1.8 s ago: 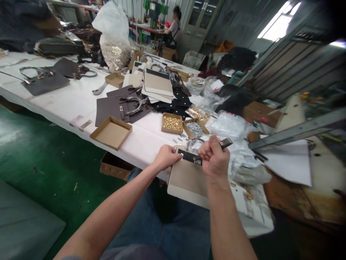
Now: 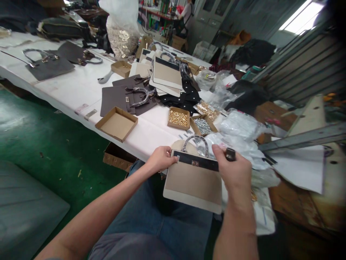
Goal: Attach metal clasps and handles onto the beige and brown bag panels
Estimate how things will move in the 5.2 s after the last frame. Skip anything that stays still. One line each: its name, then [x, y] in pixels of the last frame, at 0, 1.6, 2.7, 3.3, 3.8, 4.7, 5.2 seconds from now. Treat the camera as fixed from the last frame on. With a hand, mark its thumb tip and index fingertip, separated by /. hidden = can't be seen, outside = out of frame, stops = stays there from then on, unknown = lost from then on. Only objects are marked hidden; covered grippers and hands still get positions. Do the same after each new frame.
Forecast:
beige bag panel with black strip and handle: [194, 181] [184, 172] [184, 171] [184, 172] [188, 173] [190, 173] [196, 175]
flat dark metal hand tool: [230, 155] [201, 150] [186, 138] [185, 137] [186, 141] [189, 150] [192, 163]
left hand: [178, 159]/[171, 159] [174, 152]/[171, 152] [175, 152]/[174, 153] [173, 156]/[173, 157] stops
right hand: [213, 147]/[217, 157] [197, 135]/[198, 145] [190, 115]/[189, 128] [181, 116]/[184, 130] unknown

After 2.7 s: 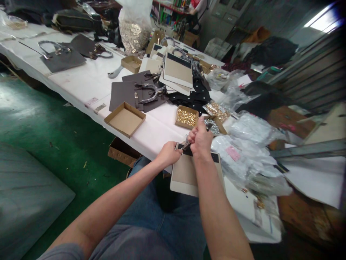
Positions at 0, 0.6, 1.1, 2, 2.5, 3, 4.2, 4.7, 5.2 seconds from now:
beige bag panel with black strip and handle: [190, 171] [191, 172] [195, 173] [197, 174] [203, 176] [201, 175] [204, 175] stops
flat dark metal hand tool: [196, 138] [195, 137] [196, 141] [200, 150] [203, 164] [196, 164] [198, 147] [191, 143] [196, 145]
left hand: [182, 151]/[181, 152] [180, 155]/[180, 156] [181, 156]/[182, 156] [180, 157]/[179, 156] [181, 157]/[179, 156] [180, 157]/[178, 156] [182, 157]/[178, 159] [180, 156]/[180, 156] [180, 156]/[179, 156]
right hand: [203, 114]/[200, 128] [193, 115]/[194, 130] unknown

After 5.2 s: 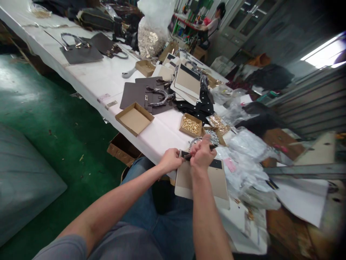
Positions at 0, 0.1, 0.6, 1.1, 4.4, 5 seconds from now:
beige bag panel with black strip and handle: [204, 179] [197, 179] [202, 180] [192, 173] [213, 180] [178, 164]
flat dark metal hand tool: [203, 151] [212, 157] [237, 180] [233, 173] hidden [210, 160]
left hand: [184, 161]/[182, 160] [184, 161]/[183, 160] [195, 155]/[188, 155] [189, 151]/[183, 147] [196, 153]/[203, 148] [178, 135]/[172, 138]
right hand: [213, 135]/[205, 151] [234, 141]/[221, 156] [223, 173]/[222, 178] [220, 165]/[215, 168] unknown

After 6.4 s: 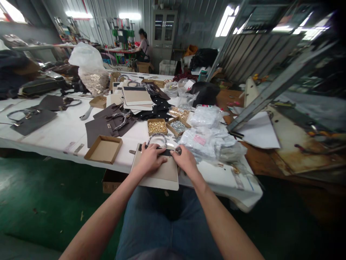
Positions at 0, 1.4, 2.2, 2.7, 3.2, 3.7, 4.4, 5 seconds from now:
flat dark metal hand tool: [178, 151] [212, 167] stops
right hand: [172, 151]/[176, 150] [193, 171]/[191, 169] [189, 181]/[181, 173] [196, 166]/[197, 164] [193, 161]/[195, 161] [193, 155]/[194, 155] [198, 157]/[199, 158] [186, 153]/[186, 152]

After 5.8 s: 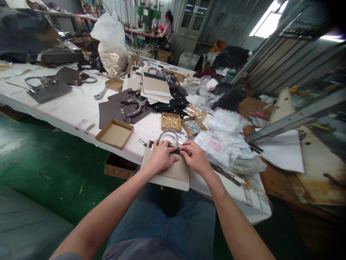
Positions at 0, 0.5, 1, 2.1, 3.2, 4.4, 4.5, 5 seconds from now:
beige bag panel with black strip and handle: [168, 167] [167, 167] [167, 167] [167, 168] [171, 170] [178, 179] [179, 178] [182, 179]
small silver clasp plate: [180, 148] hidden hidden hidden [189, 152] [198, 163] [199, 162] [202, 165]
left hand: [178, 158]/[178, 148] [184, 157]/[179, 149] [182, 156]/[180, 150] [182, 156]/[179, 150] [187, 160]/[178, 154] [198, 170]/[191, 161] stops
right hand: [182, 151]/[179, 151] [184, 153]/[181, 152] [185, 153]/[182, 154] [187, 153]/[183, 148] [187, 156]/[188, 153] [198, 165]/[196, 158] [199, 165]/[196, 158] [203, 169]/[201, 160]

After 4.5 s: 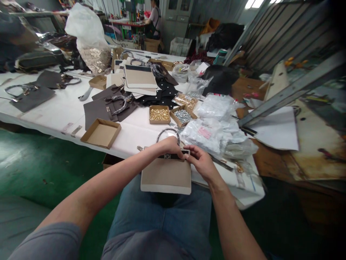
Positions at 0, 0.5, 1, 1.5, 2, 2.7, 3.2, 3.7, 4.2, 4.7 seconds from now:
right hand: [185, 155]/[183, 148] [188, 159]/[187, 150] [186, 158]/[185, 156] [187, 157]/[185, 157] [186, 156]/[183, 155] [185, 158]/[181, 158] [185, 159]/[182, 159] [184, 157]/[181, 156] [182, 156]/[180, 154] unknown

